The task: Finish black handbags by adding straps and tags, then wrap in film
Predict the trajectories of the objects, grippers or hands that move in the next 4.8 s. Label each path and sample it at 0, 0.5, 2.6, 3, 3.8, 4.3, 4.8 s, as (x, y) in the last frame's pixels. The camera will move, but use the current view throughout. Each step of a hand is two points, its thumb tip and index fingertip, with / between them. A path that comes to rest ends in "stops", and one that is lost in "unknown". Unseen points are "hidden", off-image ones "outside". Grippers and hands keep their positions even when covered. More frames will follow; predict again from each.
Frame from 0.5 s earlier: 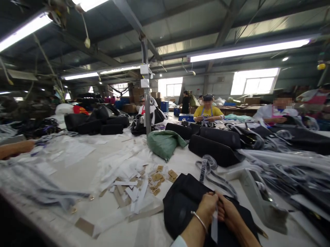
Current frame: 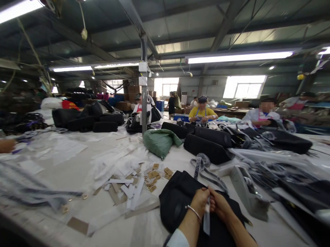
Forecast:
black handbag: (199, 211) (199, 220) (198, 208) (198, 208) (203, 220) (206, 225) (204, 221)
short translucent sleeve: (207, 214) (206, 214) (202, 216) (203, 219) (202, 222) (207, 202) (218, 222)
left hand: (210, 185)/(213, 189) (210, 195)/(214, 203) (208, 200)/(206, 197) (211, 206)/(209, 200) (210, 205)/(208, 199) (210, 204)/(207, 191) (210, 201)/(211, 199)
right hand: (205, 184)/(204, 190) (207, 184)/(205, 187) (205, 189)/(210, 197) (207, 198)/(207, 199) (206, 203)/(208, 202) (204, 194)/(210, 200) (216, 208)/(210, 200)

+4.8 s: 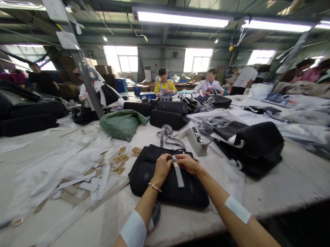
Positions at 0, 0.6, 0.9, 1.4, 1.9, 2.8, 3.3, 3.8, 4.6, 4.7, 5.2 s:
short translucent sleeve: (178, 172) (176, 173) (175, 173) (170, 175) (171, 172) (171, 171) (171, 174) (172, 174) (171, 164) stops
right hand: (176, 164)/(172, 160) (175, 159)/(171, 159) (174, 157)/(172, 158) (175, 158)/(174, 161) (175, 158)/(173, 159) (176, 158)/(174, 160) (176, 164)/(177, 164) (175, 157)/(176, 160) (176, 163)/(174, 163) (176, 162)/(174, 163) (176, 164)/(176, 165)

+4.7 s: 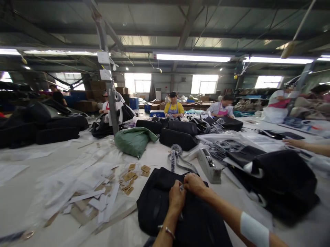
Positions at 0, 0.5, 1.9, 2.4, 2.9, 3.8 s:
black handbag: (180, 209) (181, 209) hidden hidden (189, 208) (192, 207)
short translucent sleeve: (182, 189) (183, 190) (183, 192) (207, 220) (143, 182) hidden
left hand: (183, 191)/(183, 188) (184, 193)/(184, 188) (186, 185)/(185, 189) (198, 218)/(204, 242) (143, 188)/(139, 192) (93, 198)/(78, 195)

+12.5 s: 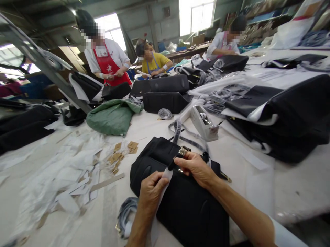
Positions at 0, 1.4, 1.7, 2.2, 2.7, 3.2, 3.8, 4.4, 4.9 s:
long translucent sleeve: (161, 196) (165, 192) (166, 191) (164, 189) (166, 187) (169, 190) (170, 190) (172, 174) (172, 187)
left hand: (168, 177)/(169, 180) (184, 159)/(180, 162) (183, 161)/(179, 164) (182, 161)/(178, 164) (185, 157)/(180, 160) (188, 154)/(182, 157) (183, 161)/(177, 166) (190, 151)/(181, 156) (188, 159)/(181, 163)
right hand: (175, 159)/(179, 162) (181, 156)/(186, 161) (181, 155)/(182, 158) (181, 155)/(184, 161) (181, 154)/(185, 162) (184, 151)/(188, 156) stops

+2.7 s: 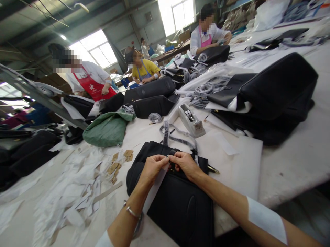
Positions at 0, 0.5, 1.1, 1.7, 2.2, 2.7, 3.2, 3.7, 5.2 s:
black handbag: (172, 193) (172, 193) (173, 192) (173, 190) (173, 190) (173, 190) (173, 193) (171, 194) (167, 199)
long translucent sleeve: (155, 189) (158, 191) (160, 191) (161, 175) (161, 188) (158, 182) (157, 179) (159, 179) (166, 173)
left hand: (171, 157)/(169, 161) (175, 154)/(171, 158) (171, 162)/(167, 167) (175, 152)/(170, 157) (173, 159)/(170, 164) (173, 156)/(169, 157) (170, 153)/(169, 159) (175, 156)/(171, 161) (164, 181)/(166, 183)
right hand: (167, 156)/(174, 162) (171, 152)/(177, 156) (171, 152)/(177, 157) (171, 151)/(177, 156) (171, 153)/(176, 156) (173, 150)/(176, 155) (173, 151)/(175, 157) (171, 151)/(173, 158) (167, 170)/(171, 169)

